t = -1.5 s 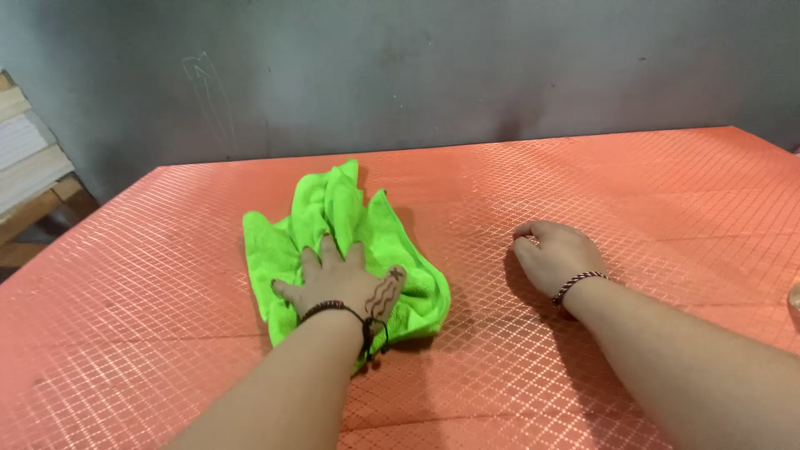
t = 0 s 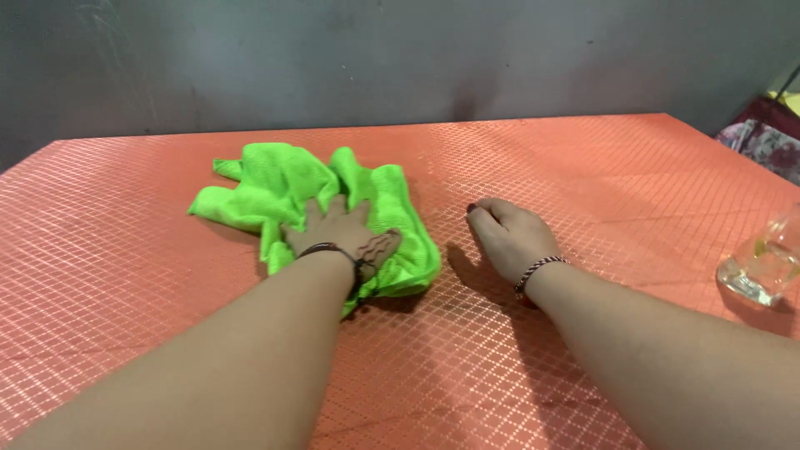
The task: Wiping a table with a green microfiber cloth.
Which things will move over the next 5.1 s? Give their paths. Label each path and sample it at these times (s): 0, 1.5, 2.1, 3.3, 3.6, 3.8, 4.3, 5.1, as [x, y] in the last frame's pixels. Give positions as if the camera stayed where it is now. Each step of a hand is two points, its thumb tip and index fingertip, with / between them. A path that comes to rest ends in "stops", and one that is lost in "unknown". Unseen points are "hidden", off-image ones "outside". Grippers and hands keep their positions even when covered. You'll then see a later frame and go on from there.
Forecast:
green microfiber cloth: [328, 219] [402, 286] [360, 225] [357, 312] [417, 290] [390, 256] [250, 241] [330, 306]
left hand: [400, 234]/[365, 200] [476, 342]/[459, 272] [425, 252]/[404, 214] [446, 358]/[398, 287] [497, 350]/[468, 281] [469, 297]/[444, 245] [330, 259]/[301, 220] [418, 344]/[378, 279]
right hand: [474, 211]/[478, 207] [492, 215]/[480, 217] [483, 216]/[480, 203] [480, 223]/[473, 219] [493, 220]/[482, 216] [489, 218]/[480, 213] [483, 224]/[471, 220] [470, 227]/[467, 223]

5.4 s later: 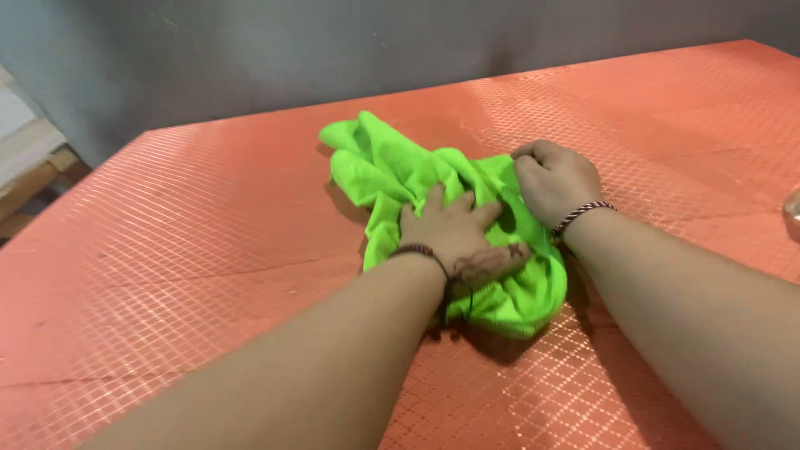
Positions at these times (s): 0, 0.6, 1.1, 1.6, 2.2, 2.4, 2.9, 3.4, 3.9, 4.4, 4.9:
green microfiber cloth: [446, 219] [408, 164] [300, 177] [296, 209] [466, 217] [425, 204] [303, 196] [392, 219] [428, 181] [390, 148] [288, 170]
left hand: [526, 256]/[497, 204] [480, 187]/[454, 157] [358, 183]/[332, 166] [359, 213]/[322, 197] [539, 257]/[509, 221] [488, 228]/[464, 192] [354, 211]/[332, 184] [482, 241]/[434, 202] [505, 213]/[483, 174] [458, 165]/[434, 137] [349, 175]/[323, 157]
right hand: [523, 161]/[518, 158] [519, 160]/[516, 155] [510, 171]/[513, 166] [514, 172]/[506, 172] [518, 161]/[508, 158] [516, 166]/[507, 158] [511, 176]/[502, 176] [513, 174]/[506, 171] [518, 163]/[513, 153] [522, 158]/[513, 159] [513, 166]/[506, 168]

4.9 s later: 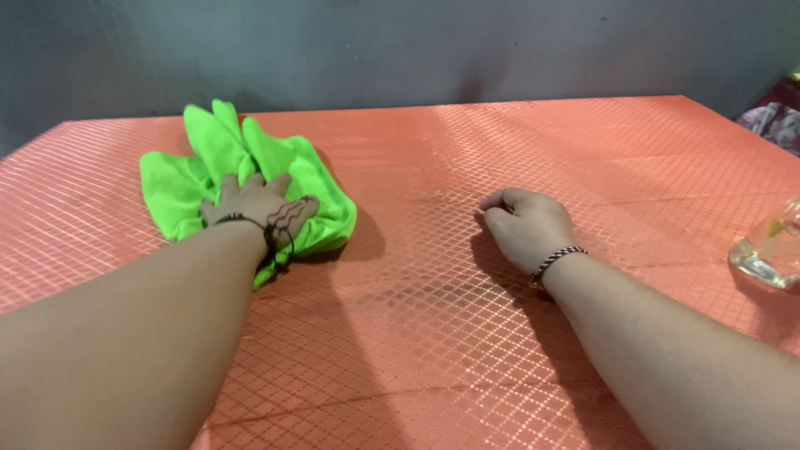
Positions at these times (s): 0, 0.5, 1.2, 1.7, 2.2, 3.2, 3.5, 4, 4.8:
green microfiber cloth: [248, 190] [236, 225] [447, 223] [358, 174] [236, 194] [415, 218] [359, 191] [238, 206] [455, 257]
left hand: [317, 202]/[289, 177] [316, 241]/[277, 213] [514, 265]/[494, 227] [420, 201]/[398, 175] [302, 204]/[273, 183] [493, 257]/[464, 218] [433, 218]/[403, 185] [308, 215]/[275, 193] [532, 298]/[502, 251]
right hand: [494, 211]/[485, 210] [491, 212]/[481, 209] [516, 191]/[516, 172] [504, 190]/[511, 168] [498, 200]/[495, 202] [506, 202]/[500, 198] [505, 204]/[498, 204] [496, 207]/[495, 206] [503, 199]/[503, 193]

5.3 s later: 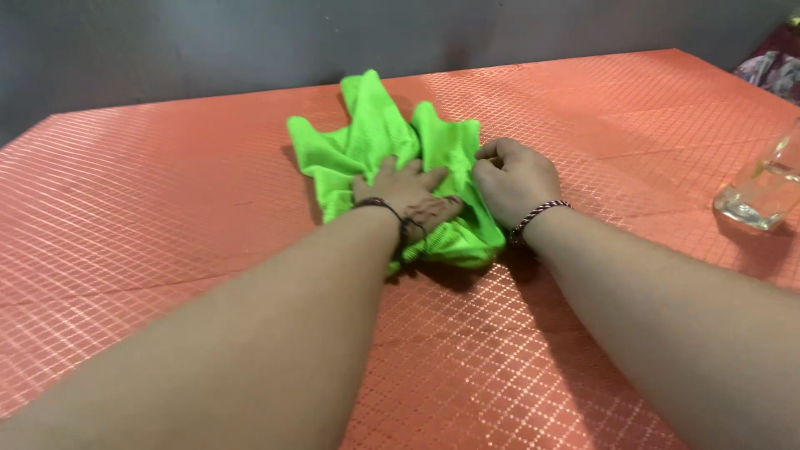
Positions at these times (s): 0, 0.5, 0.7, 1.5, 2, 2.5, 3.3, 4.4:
green microfiber cloth: [394, 175] [291, 160] [249, 174] [399, 234] [386, 245] [349, 208] [459, 181] [406, 233]
left hand: [464, 210]/[445, 176] [354, 173]/[330, 148] [314, 189]/[288, 164] [461, 265]/[450, 216] [281, 197]/[277, 173] [278, 207]/[243, 198] [286, 225]/[280, 214] [279, 218]/[271, 216]
right hand: [482, 165]/[483, 157] [480, 167]/[474, 165] [475, 171]/[470, 174] [486, 174]/[480, 170] [302, 271]/[310, 201] [303, 239]/[303, 196] [424, 185]/[436, 168] [319, 258]/[320, 214]

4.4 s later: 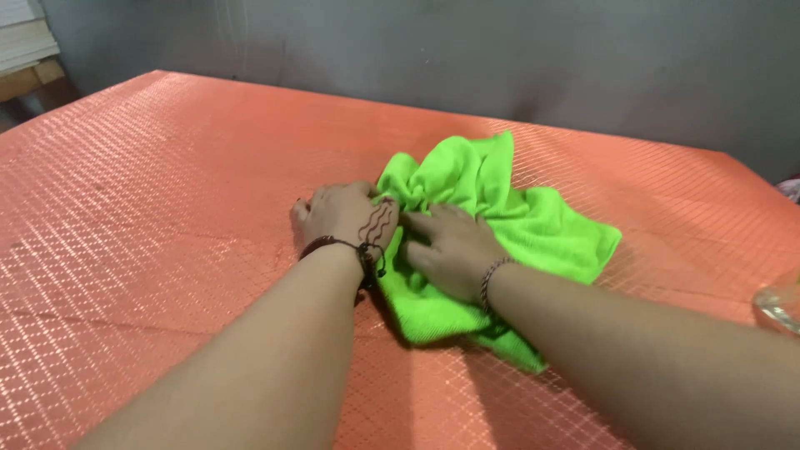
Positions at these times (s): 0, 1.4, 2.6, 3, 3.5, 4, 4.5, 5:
green microfiber cloth: [485, 244] [509, 243] [530, 201] [550, 222] [468, 256] [451, 197] [505, 183] [512, 224]
left hand: [385, 204]/[370, 201] [377, 208]/[371, 202] [373, 204]/[370, 201] [362, 194]/[363, 202] [371, 189]/[369, 192] [370, 201]/[362, 193] [378, 209]/[367, 204] [364, 204]/[361, 200]
right hand: [406, 246]/[409, 210] [437, 244]/[444, 211] [494, 202]/[496, 189] [506, 223]/[509, 205] [373, 254]/[379, 217] [386, 194]/[388, 183] [455, 172]/[458, 166] [463, 219]/[461, 201]

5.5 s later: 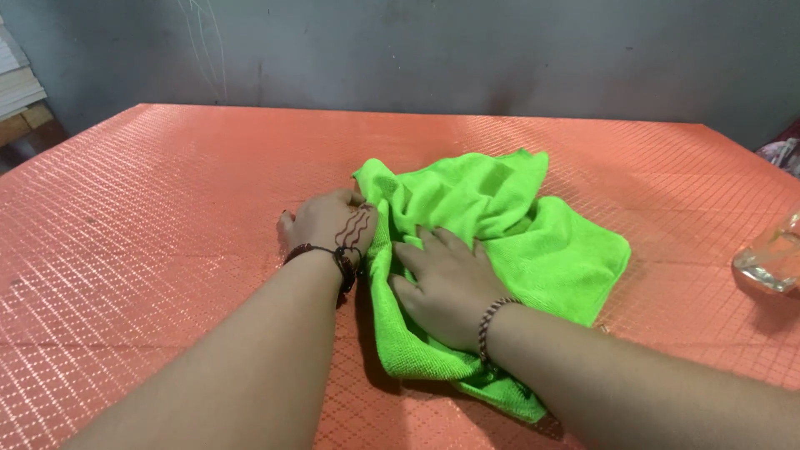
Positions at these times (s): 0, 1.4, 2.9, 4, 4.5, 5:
green microfiber cloth: [481, 269] [529, 207] [473, 198] [500, 250] [436, 225] [479, 190]
right hand: [394, 279]/[400, 244] [472, 209]/[472, 193] [404, 204]/[402, 188] [420, 253]/[429, 223] [366, 236]/[370, 212] [420, 188]/[417, 175]

